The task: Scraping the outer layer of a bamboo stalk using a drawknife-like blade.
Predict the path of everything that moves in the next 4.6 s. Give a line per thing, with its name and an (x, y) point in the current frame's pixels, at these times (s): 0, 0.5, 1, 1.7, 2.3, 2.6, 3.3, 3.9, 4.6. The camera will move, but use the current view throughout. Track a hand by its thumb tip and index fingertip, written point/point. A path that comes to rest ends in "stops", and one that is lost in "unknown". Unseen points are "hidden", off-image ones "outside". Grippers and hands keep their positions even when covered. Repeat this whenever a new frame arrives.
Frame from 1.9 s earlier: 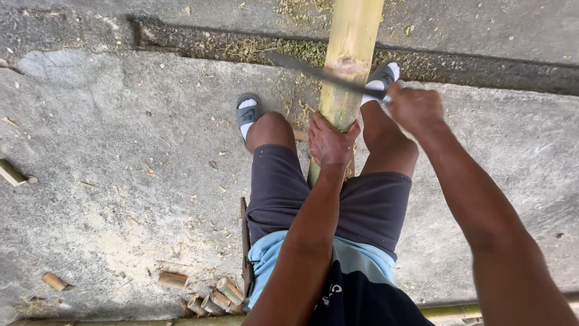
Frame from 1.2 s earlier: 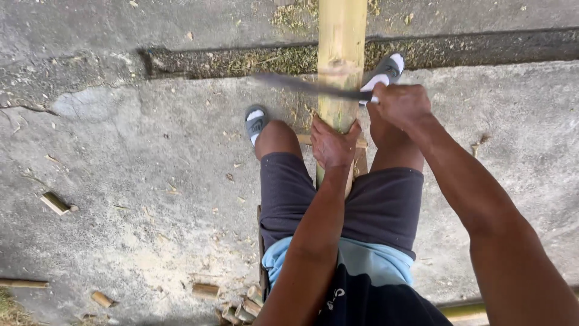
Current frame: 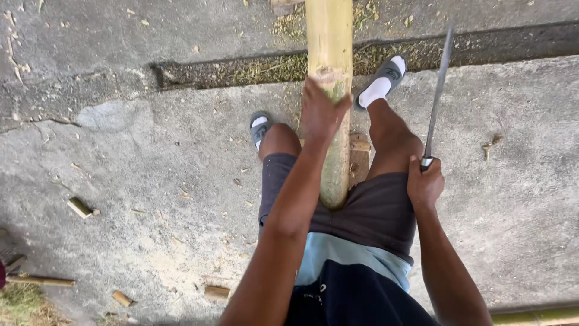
long machete with black handle: (435, 110) (409, 99) (348, 80) (331, 79) (326, 78) (317, 86) (315, 100) (330, 69) (326, 86)
thick yellow-green bamboo stalk: (333, 92) (327, 95) (334, 101) (337, 105) (335, 107) (334, 107) (335, 111) (332, 104) (331, 109)
left hand: (353, 97)/(304, 79) (343, 121)/(308, 104) (353, 154)/(313, 137) stops
right hand: (411, 154)/(419, 163) (404, 144)/(416, 144) (378, 119)/(400, 118) (349, 100)/(369, 94) (345, 103)/(364, 94) (342, 107)/(362, 102) (342, 105)/(362, 100) (342, 99)/(363, 91) (345, 101)/(364, 98)

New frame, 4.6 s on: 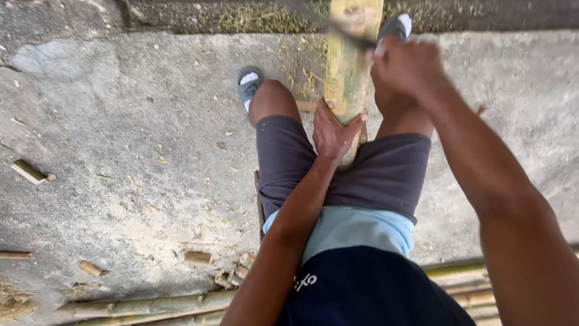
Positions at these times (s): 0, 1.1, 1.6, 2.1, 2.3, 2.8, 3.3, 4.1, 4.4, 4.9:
long machete with black handle: (346, 34) (348, 26) (348, 28) (333, 45) (330, 52) (343, 35) (352, 24) (360, 27) (350, 33) (352, 26)
right hand: (368, 54)/(387, 53) (364, 50)/(386, 46) (365, 51)/(384, 49) (362, 58)/(383, 55) (360, 58)/(383, 56) (364, 57)/(386, 56) (363, 60)/(385, 60) (370, 67)/(394, 63) (369, 63)/(390, 63) (365, 65)/(389, 64)

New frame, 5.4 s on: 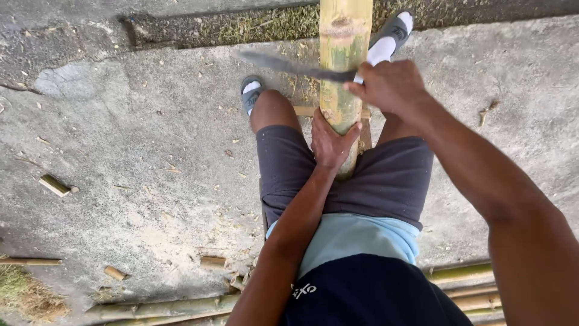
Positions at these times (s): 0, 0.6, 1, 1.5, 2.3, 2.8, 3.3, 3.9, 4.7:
long machete with black handle: (322, 73) (328, 61) (346, 45) (348, 29) (347, 40) (331, 52) (337, 50) (320, 68) (358, 37)
right hand: (351, 70)/(378, 67) (363, 75)/(389, 76) (362, 73)/(386, 77) (362, 66)/(386, 68) (364, 67)/(384, 62) (365, 65)/(387, 66) (358, 76)/(375, 81) (357, 78)/(374, 80) (375, 66)/(386, 74)

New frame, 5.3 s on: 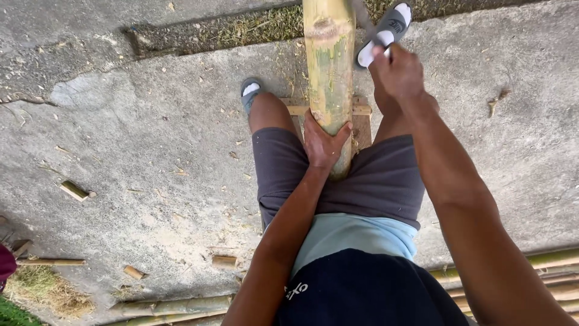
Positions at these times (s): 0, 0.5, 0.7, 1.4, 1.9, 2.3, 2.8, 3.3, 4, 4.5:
long machete with black handle: (367, 25) (314, 71) (336, 45) (389, 9) (450, 62) (409, 57) (347, 48) outside (343, 14) (341, 26)
thick yellow-green bamboo stalk: (329, 74) (332, 73) (332, 79) (330, 74) (332, 66) (326, 61) (329, 68) stops
left hand: (352, 127)/(309, 110) (354, 127)/(311, 109) (352, 128)/(311, 110) (352, 127)/(312, 109) (353, 27)/outside (342, 90)/(327, 58) (298, 59)/(284, 31) unknown
right hand: (365, 67)/(379, 73) (355, 77)/(371, 81) (360, 73)/(378, 77) (388, 48)/(394, 62) (433, 112)/(429, 126) (410, 106)/(423, 104) (381, 59)/(396, 39) outside (359, 25)/(390, 30) (361, 29)/(385, 41)

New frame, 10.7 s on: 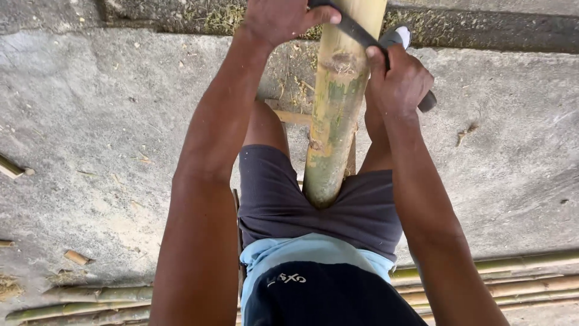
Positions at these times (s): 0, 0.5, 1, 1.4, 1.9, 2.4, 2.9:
long machete with black handle: (360, 34) (354, 72) (359, 45) (352, 85) (360, 79) (361, 81) (361, 73)
right hand: (372, 54)/(385, 71) (367, 82)/(376, 90) (371, 68)/(381, 83) (371, 96)/(384, 100) (389, 71)/(404, 91) (394, 75)/(397, 82) (394, 72)/(397, 84)

